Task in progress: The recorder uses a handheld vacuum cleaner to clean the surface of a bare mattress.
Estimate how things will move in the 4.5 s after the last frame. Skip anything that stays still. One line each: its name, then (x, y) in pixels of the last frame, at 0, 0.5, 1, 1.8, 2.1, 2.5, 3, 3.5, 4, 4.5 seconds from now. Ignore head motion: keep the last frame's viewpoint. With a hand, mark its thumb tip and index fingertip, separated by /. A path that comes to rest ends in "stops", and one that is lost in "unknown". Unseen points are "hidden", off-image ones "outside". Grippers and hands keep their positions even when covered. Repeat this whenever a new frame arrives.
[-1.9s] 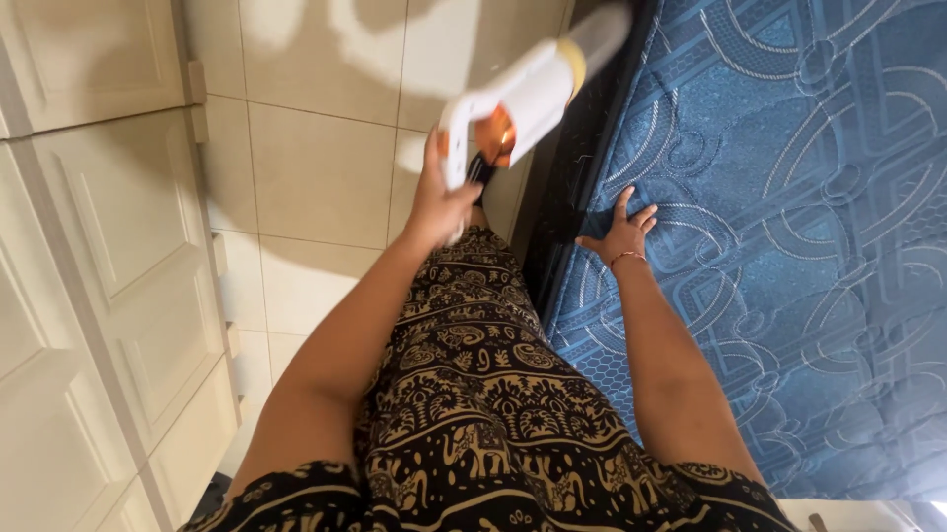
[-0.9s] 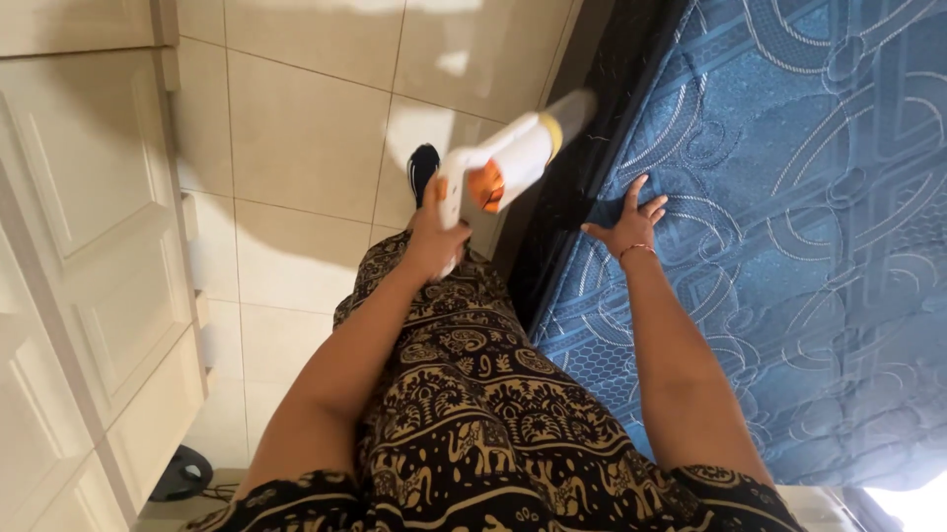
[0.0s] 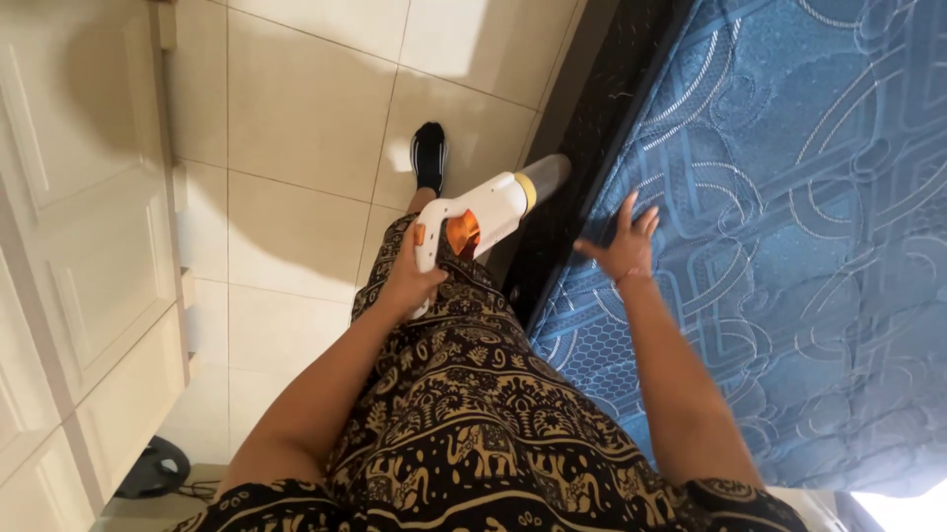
white and orange handheld vacuum: (485, 214) (479, 228) (502, 186) (490, 226) (472, 276) (472, 272) (486, 231) (473, 276) (449, 315) (447, 316)
left hand: (445, 272)/(419, 213) (441, 292)/(412, 233) (468, 249)/(437, 194) (449, 294)/(412, 235) (433, 336)/(403, 279) (436, 330)/(405, 274) (457, 286)/(424, 236) (443, 325)/(420, 287) (413, 371)/(390, 317) (411, 370)/(384, 316)
right hand: (574, 247)/(639, 193) (565, 262)/(625, 203) (567, 262)/(628, 203) (566, 280)/(620, 225) (552, 307)/(594, 255) (534, 337)/(580, 288) (535, 340)/(571, 286) stops

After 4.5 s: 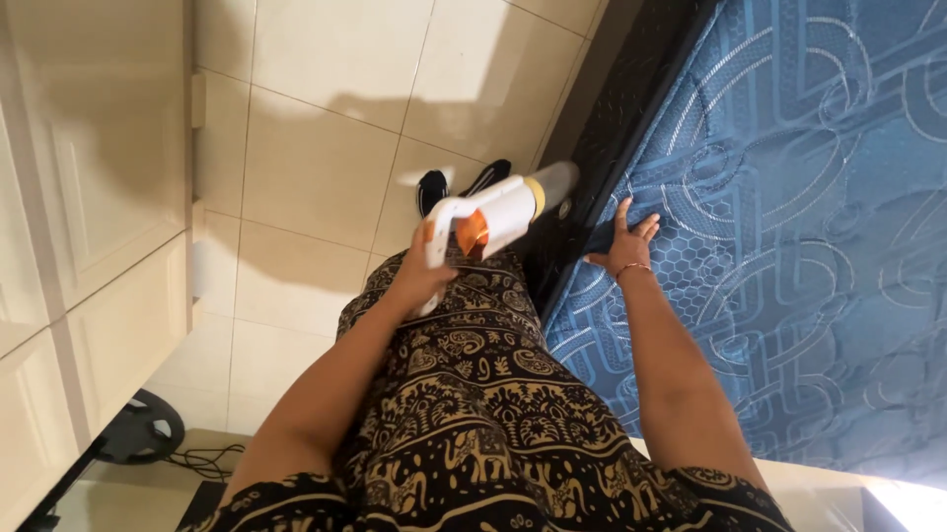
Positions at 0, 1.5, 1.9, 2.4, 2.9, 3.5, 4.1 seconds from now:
white and orange handheld vacuum: (496, 216) (506, 230) (578, 101) (495, 254) (469, 317) (474, 305) (464, 315)
left hand: (452, 274)/(424, 214) (454, 296)/(430, 235) (515, 185)/(480, 111) (454, 315)/(425, 257) (428, 373)/(411, 314) (441, 356)/(420, 304) (428, 366)/(408, 312)
right hand: (584, 263)/(631, 199) (578, 265)/(624, 208) (579, 265)/(627, 206) (579, 265)/(628, 209) (553, 323)/(593, 276) stops

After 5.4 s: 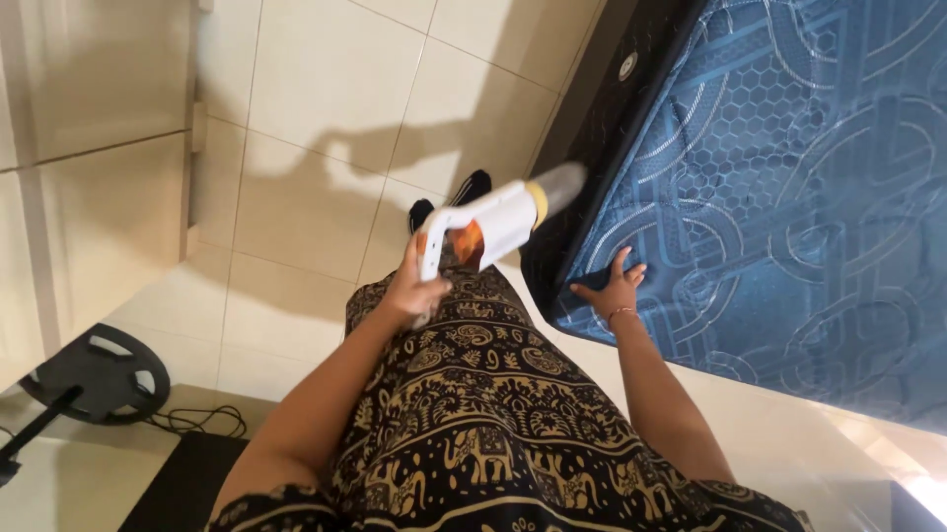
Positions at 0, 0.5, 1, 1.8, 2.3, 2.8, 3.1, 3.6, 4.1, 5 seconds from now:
white and orange handheld vacuum: (493, 225) (524, 180) (511, 186) (485, 246) (480, 234) (463, 276) (455, 332) (463, 339) (469, 352) (541, 214)
left hand: (447, 283)/(427, 221) (485, 241)/(456, 187) (478, 243)/(448, 190) (441, 301)/(417, 244) (444, 285)/(421, 235) (432, 332)/(410, 282) (420, 384)/(404, 334) (442, 391)/(416, 349) (439, 422)/(407, 373) (500, 286)/(467, 231)

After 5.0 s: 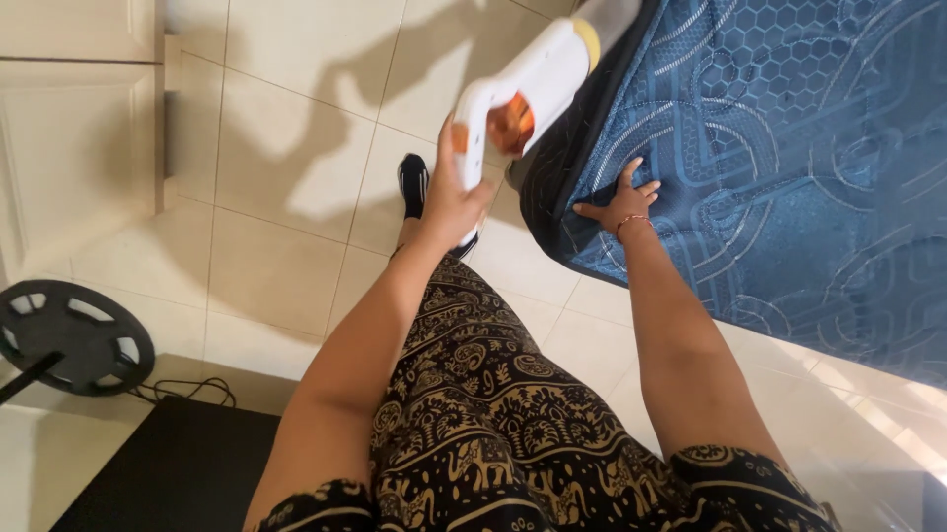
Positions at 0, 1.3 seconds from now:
white and orange handheld vacuum: (537, 89) (465, 269)
left hand: (489, 185)/(449, 115) (445, 316)/(416, 265)

